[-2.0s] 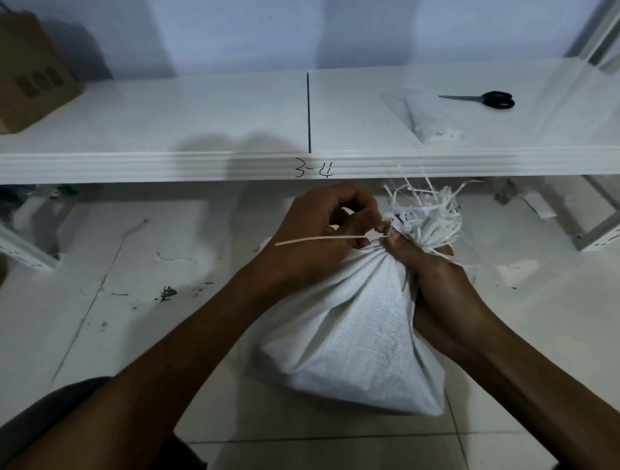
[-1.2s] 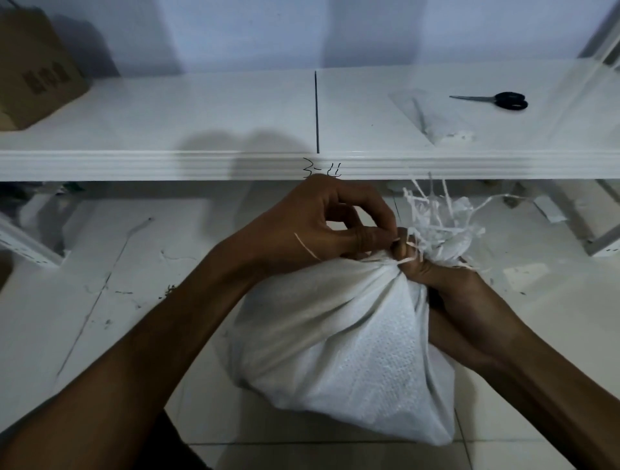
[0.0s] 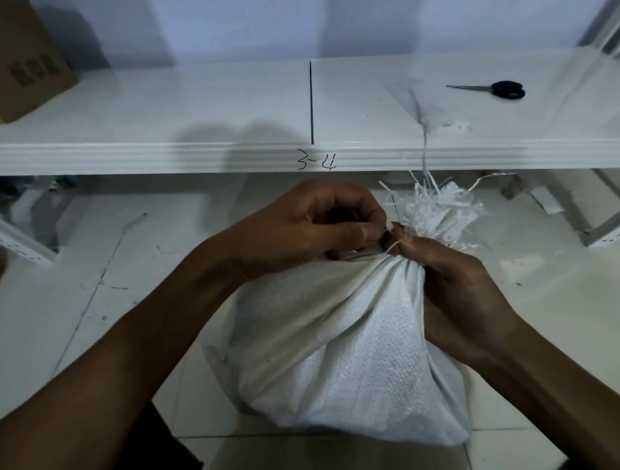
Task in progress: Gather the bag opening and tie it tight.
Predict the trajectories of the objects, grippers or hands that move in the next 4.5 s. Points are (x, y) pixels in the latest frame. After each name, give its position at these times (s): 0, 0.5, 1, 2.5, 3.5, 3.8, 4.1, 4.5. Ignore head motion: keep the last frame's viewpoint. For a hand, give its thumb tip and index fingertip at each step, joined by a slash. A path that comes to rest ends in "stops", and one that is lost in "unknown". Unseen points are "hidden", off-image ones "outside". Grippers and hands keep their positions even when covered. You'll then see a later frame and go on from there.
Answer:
white zip tie: (391, 242) (392, 240) (391, 241) (386, 244) (385, 247) (386, 245) (387, 245) (378, 246)
left hand: (371, 235)/(378, 241) (373, 230)/(377, 235) (369, 234)/(376, 240) (363, 240)/(370, 245) (363, 241)/(369, 247) (364, 240)/(368, 247) (363, 234)/(364, 241) (355, 224)/(363, 218)
right hand: (400, 238)/(377, 236) (402, 234)/(377, 233) (393, 236)/(373, 235) (387, 241)/(357, 239) (379, 242)/(360, 244) (389, 245)/(356, 241) (384, 241)/(362, 245) (375, 243)/(345, 237)

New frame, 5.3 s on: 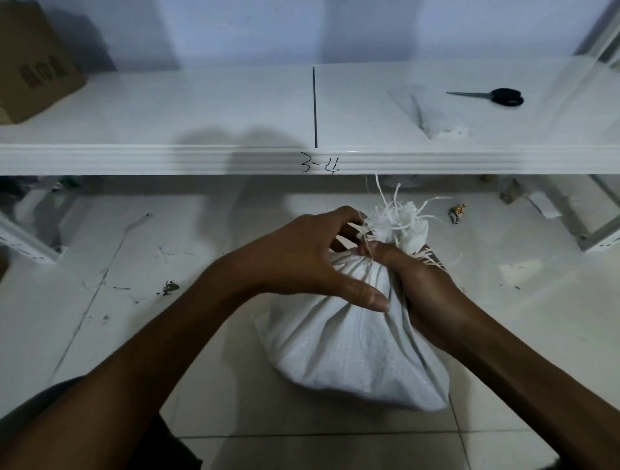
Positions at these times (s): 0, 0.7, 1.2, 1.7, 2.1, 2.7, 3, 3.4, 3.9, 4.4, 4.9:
white woven sack: (358, 334) (373, 342) (374, 324) (371, 329) (364, 311) (363, 322) (354, 319) (354, 332) (358, 321) stops
white zip tie: (368, 244) (372, 245) (419, 225) (436, 224) (421, 218) (402, 257) (392, 252) (379, 245) (365, 239) (367, 244) (383, 249)
left hand: (387, 305)/(379, 220) (405, 274)/(385, 241) (386, 259)/(379, 250) (404, 268)/(377, 253) (378, 250)/(367, 235) (394, 259)/(369, 238) (372, 259)/(350, 235) (375, 270)/(349, 251) (381, 264)/(360, 236) (360, 251)/(360, 243) (383, 258)/(377, 249)
right hand: (367, 243)/(351, 231) (374, 235)/(359, 235) (397, 209)/(382, 230) (453, 221)/(435, 226) (433, 230)/(410, 222) (392, 255)/(385, 273) (364, 271)/(381, 290) (341, 275)/(365, 289) (373, 238)/(393, 265) (381, 234)/(391, 267) (380, 235)/(378, 266)

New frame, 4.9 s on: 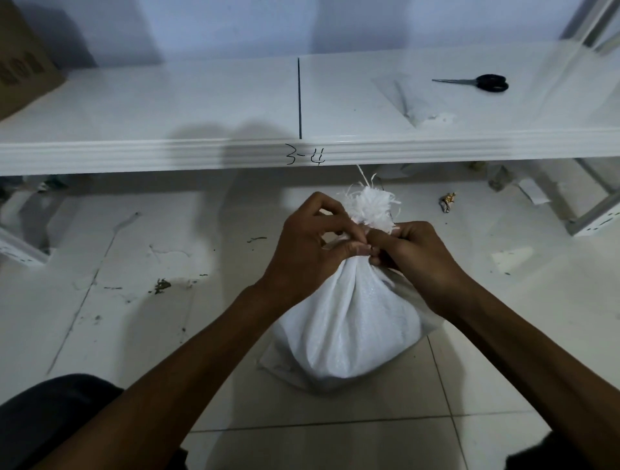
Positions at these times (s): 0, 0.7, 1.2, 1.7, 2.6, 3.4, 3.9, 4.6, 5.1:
white woven sack: (349, 310) (340, 308) stops
white zip tie: (368, 237) (364, 236) (356, 242) (362, 235) (357, 234) (358, 235) (357, 233) (354, 230) (358, 237)
left hand: (368, 246)/(362, 238) (349, 235)/(347, 229) (347, 236)/(347, 228) (350, 241)/(353, 235) (349, 242)/(355, 237) stops
right hand: (364, 224)/(364, 255) (376, 230)/(362, 234) (358, 245)/(346, 245) (366, 228)/(362, 221) (365, 222)/(372, 214) (366, 224)/(378, 216) (364, 225)/(380, 218) (367, 225)/(383, 220) (368, 228)/(380, 228)

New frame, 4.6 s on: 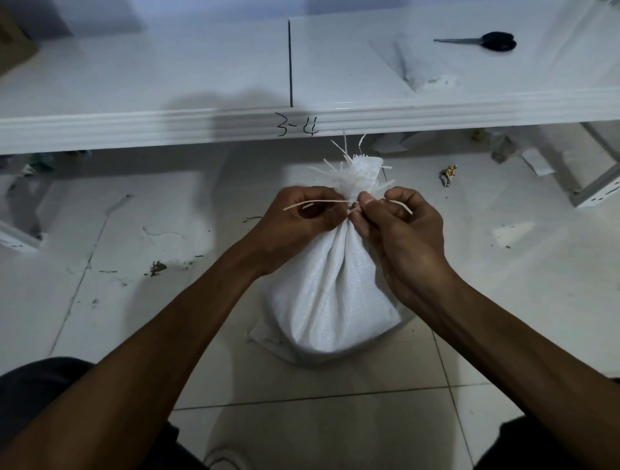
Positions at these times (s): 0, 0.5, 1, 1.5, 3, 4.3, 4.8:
white zip tie: (349, 202) (353, 209) (353, 208) (354, 210) (347, 207) (353, 216) (355, 221)
left hand: (346, 210)/(353, 208) (346, 215)/(351, 213) (345, 213)/(350, 214) (346, 214)/(353, 214) (350, 216)/(352, 215) (352, 223)/(352, 222) (353, 227)/(354, 227)
right hand: (363, 196)/(380, 190) (363, 200)/(377, 199) (363, 199)/(378, 200) (362, 201)/(376, 206) (359, 206)/(375, 213) (357, 210)/(373, 198) (359, 216)/(371, 203)

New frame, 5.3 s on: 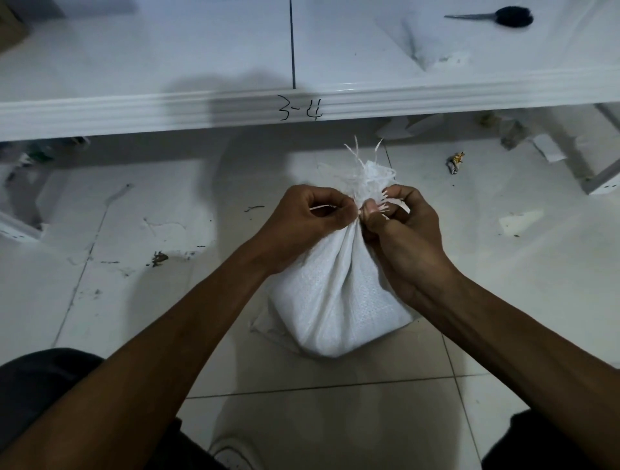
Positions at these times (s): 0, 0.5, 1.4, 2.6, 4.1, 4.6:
white woven sack: (339, 283) (339, 284) (352, 275) stops
white zip tie: (359, 208) (358, 209) (327, 198) (375, 119) (405, 92) (374, 138)
left hand: (354, 215)/(358, 212) (347, 210)/(350, 206) (303, 171)/(315, 178) (345, 71)/(347, 60) (341, 97)/(341, 75) (335, 132)/(335, 123)
right hand: (363, 203)/(376, 190) (365, 208)/(376, 190) (396, 217)/(388, 211) (412, 162)/(397, 163) (477, 94)/(479, 60) (425, 147)/(412, 134)

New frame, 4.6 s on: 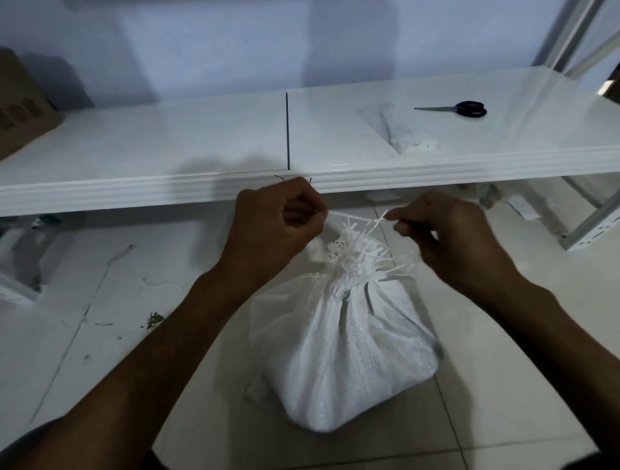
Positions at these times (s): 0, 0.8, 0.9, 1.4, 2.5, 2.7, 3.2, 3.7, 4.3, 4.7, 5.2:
white woven sack: (344, 341) (341, 354) (340, 357) (345, 346) (348, 342) stops
white zip tie: (356, 217) (333, 275) (334, 280) (349, 303) (346, 291) (349, 288) stops
left hand: (322, 214)/(322, 207) (304, 268)/(307, 272) (306, 273)/(307, 276) (340, 300)/(342, 304) (342, 296)/(346, 290) (341, 289)/(351, 284) (337, 297)/(345, 291) (342, 304)/(352, 298) (343, 296)/(351, 295) (345, 288)/(352, 285) (343, 291)/(349, 287)
right hand: (401, 224)/(390, 213) (378, 296)/(381, 299) (375, 299)/(384, 308) (360, 324)/(372, 331) (342, 303)/(344, 301) (348, 298)/(346, 296) (347, 297)/(348, 290) (354, 294)/(357, 287) (350, 291)/(357, 295) (348, 293)/(353, 294) (345, 298)/(347, 294)

